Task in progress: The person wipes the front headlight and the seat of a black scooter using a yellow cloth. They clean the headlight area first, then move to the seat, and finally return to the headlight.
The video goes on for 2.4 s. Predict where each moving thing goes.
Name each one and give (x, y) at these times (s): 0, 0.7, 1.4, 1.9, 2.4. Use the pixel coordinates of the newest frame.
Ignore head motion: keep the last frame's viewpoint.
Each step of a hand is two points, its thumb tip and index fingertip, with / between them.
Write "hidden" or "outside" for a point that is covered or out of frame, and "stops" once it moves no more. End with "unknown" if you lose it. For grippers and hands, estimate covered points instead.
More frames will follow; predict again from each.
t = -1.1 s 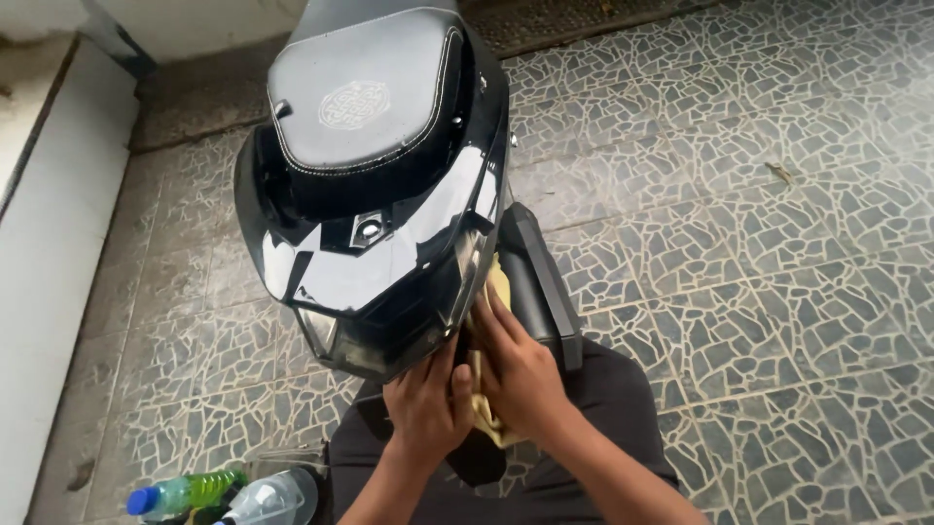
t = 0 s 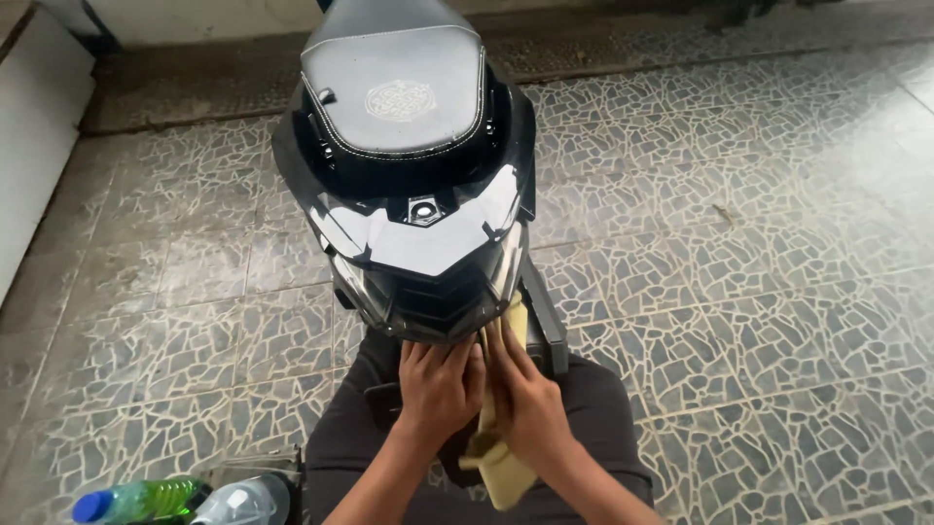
yellow cloth: (499, 423) (515, 390) (513, 407) (501, 409) (451, 411)
left hand: (475, 349)/(479, 328) (485, 347)/(479, 324) (485, 348)/(480, 324) (454, 363)/(450, 330) (392, 364)/(398, 314)
right hand: (494, 374)/(490, 326) (510, 360)/(501, 305) (507, 315)/(506, 288) (502, 320)/(511, 296) (445, 381)/(424, 357)

